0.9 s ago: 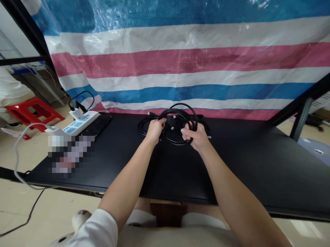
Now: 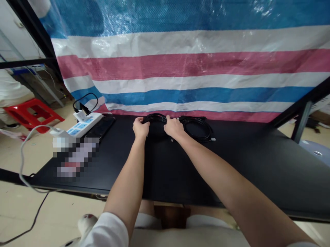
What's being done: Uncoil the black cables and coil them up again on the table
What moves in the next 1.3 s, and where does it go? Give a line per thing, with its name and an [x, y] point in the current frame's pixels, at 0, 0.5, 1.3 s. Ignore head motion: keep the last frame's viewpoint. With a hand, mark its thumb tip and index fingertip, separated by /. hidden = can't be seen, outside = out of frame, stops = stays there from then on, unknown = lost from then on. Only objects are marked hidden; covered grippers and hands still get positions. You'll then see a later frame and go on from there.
left hand: [148, 123]/[144, 118] [149, 129]/[151, 123] [169, 136]/[169, 129]
right hand: [167, 125]/[167, 119] [166, 126]/[162, 125] [203, 126]/[198, 125]

